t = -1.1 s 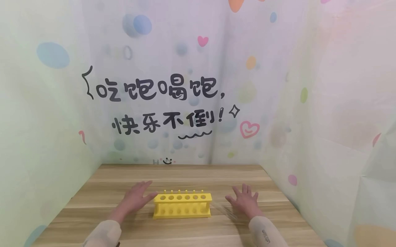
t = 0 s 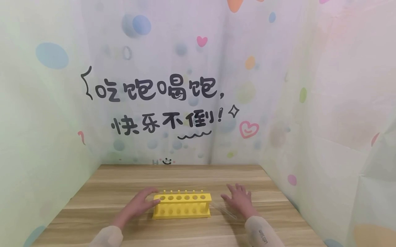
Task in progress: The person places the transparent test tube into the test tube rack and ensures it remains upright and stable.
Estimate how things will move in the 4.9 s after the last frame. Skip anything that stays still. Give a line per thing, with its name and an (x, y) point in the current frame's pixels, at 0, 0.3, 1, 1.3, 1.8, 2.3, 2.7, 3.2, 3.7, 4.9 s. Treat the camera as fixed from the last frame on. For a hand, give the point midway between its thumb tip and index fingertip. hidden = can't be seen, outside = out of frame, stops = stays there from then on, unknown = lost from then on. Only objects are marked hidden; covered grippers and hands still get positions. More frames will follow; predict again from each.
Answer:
transparent test tube: (226, 213) (226, 213) (224, 211) (222, 209) (220, 207) (217, 198) (219, 189) (220, 181) (215, 175) (207, 181)
right hand: (224, 189) (221, 189) (214, 198) (214, 201) (213, 203) (217, 198) (217, 187) (217, 177) (213, 170) (204, 178)

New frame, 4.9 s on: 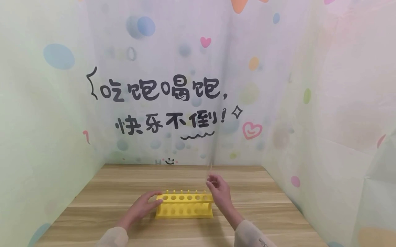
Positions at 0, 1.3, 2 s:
transparent test tube: (209, 181) (206, 196) hidden
right hand: (206, 179) (204, 192) unknown

